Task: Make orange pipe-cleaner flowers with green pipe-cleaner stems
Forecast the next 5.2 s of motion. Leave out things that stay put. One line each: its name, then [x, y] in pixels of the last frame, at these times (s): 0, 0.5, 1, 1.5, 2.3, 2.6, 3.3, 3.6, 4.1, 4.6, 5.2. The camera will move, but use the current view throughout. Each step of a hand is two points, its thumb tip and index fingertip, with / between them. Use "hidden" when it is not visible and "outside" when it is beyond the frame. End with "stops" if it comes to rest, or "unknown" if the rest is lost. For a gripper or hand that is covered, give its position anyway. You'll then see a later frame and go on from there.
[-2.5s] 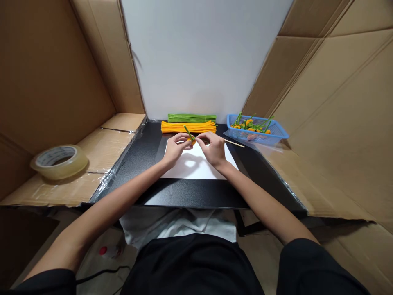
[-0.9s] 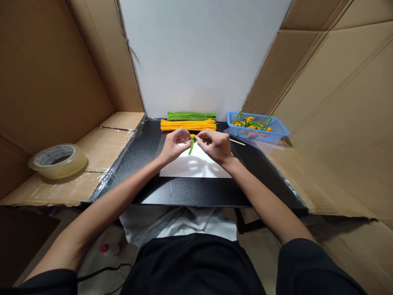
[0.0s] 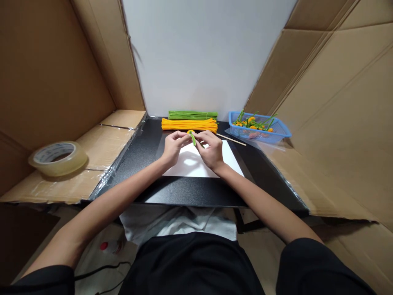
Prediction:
right hand: [193, 138]/[189, 135] [196, 135]/[195, 135] [197, 133]/[196, 134] [194, 136]/[195, 137] [196, 136]/[197, 136] [196, 135]/[197, 135] [199, 137]/[193, 136] [198, 140]/[190, 136] [200, 134]/[197, 136] stops

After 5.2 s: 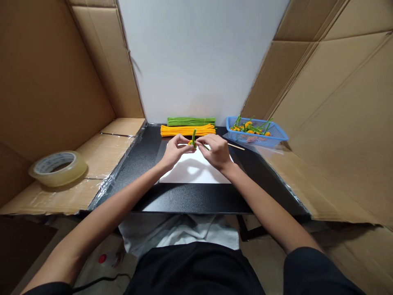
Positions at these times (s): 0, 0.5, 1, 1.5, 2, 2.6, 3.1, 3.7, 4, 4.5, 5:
right hand: [198, 143]/[196, 144] [194, 144]/[191, 144] [191, 145]/[187, 139] [194, 142]/[191, 141] [195, 141]/[193, 142] stops

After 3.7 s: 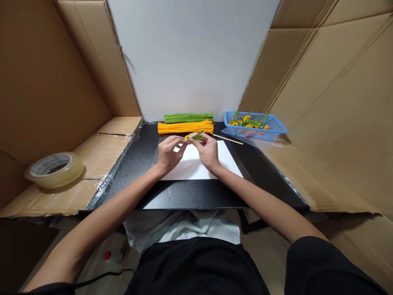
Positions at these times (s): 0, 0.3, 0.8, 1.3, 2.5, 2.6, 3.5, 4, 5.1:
orange pipe-cleaner flower with green stem: [190, 138] [190, 137] [191, 136] [192, 135] [191, 136] [191, 136] [184, 145] [176, 151] [177, 149]
left hand: [191, 145]/[189, 144] [190, 143]/[189, 142] [189, 140]/[188, 141] [191, 137]/[186, 145] [188, 136]/[188, 136] [190, 137]/[188, 137] [183, 130]/[183, 142] [178, 127]/[176, 149] [176, 124]/[171, 148]
right hand: [190, 137]/[189, 137] [190, 137]/[190, 137] [190, 136]/[191, 136] [191, 138]/[190, 139] [189, 139]/[189, 138] [189, 138]/[190, 137] [186, 144]/[189, 142] [179, 150]/[182, 148] [181, 153]/[179, 158]

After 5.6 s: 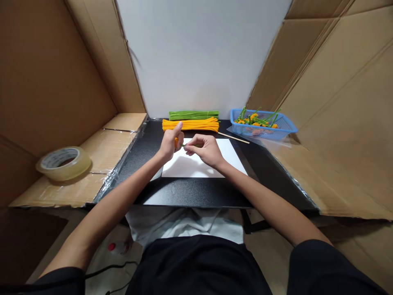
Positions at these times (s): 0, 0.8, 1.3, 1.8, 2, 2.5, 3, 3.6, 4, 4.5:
orange pipe-cleaner flower with green stem: [181, 144] [182, 146] [182, 145] [180, 144] [180, 144] [181, 144] [188, 135] [193, 137] [195, 140] [196, 143]
left hand: [182, 120]/[176, 145] [186, 126]/[182, 149] [185, 122]/[179, 146] [183, 118]/[175, 142] [184, 121]/[176, 144] [185, 121]/[175, 144] [183, 126]/[184, 128] [193, 137]/[192, 136] [194, 136]/[195, 136] [198, 140]/[199, 139]
right hand: [182, 147]/[188, 147] [186, 147]/[188, 149] [187, 147]/[187, 147] [188, 147]/[186, 148] [188, 147]/[187, 150] [187, 148]/[189, 152] [189, 142]/[191, 143] [196, 136]/[196, 137] [195, 139]/[195, 140] [197, 144]/[197, 143]

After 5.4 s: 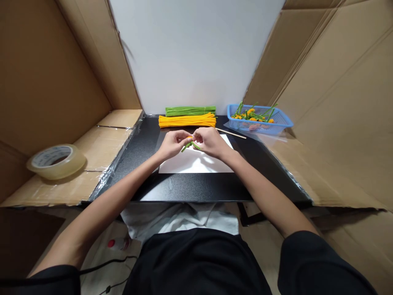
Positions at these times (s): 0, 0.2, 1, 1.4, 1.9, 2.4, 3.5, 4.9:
orange pipe-cleaner flower with green stem: [192, 142] [191, 141] [187, 138] [187, 138] [187, 137] [187, 139] [182, 136] [174, 143]
left hand: [195, 139]/[193, 139] [194, 139]/[192, 139] [191, 136]/[188, 134] [190, 137]/[186, 136] [190, 138]/[188, 133] [190, 142]/[188, 137] [178, 124]/[184, 132] [174, 117]/[174, 139]
right hand: [194, 143]/[193, 143] [193, 144]/[192, 142] [190, 137]/[193, 139] [192, 142]/[191, 141] [193, 140]/[189, 140] [194, 143]/[190, 141] [193, 138]/[192, 141] [182, 148]/[185, 145]

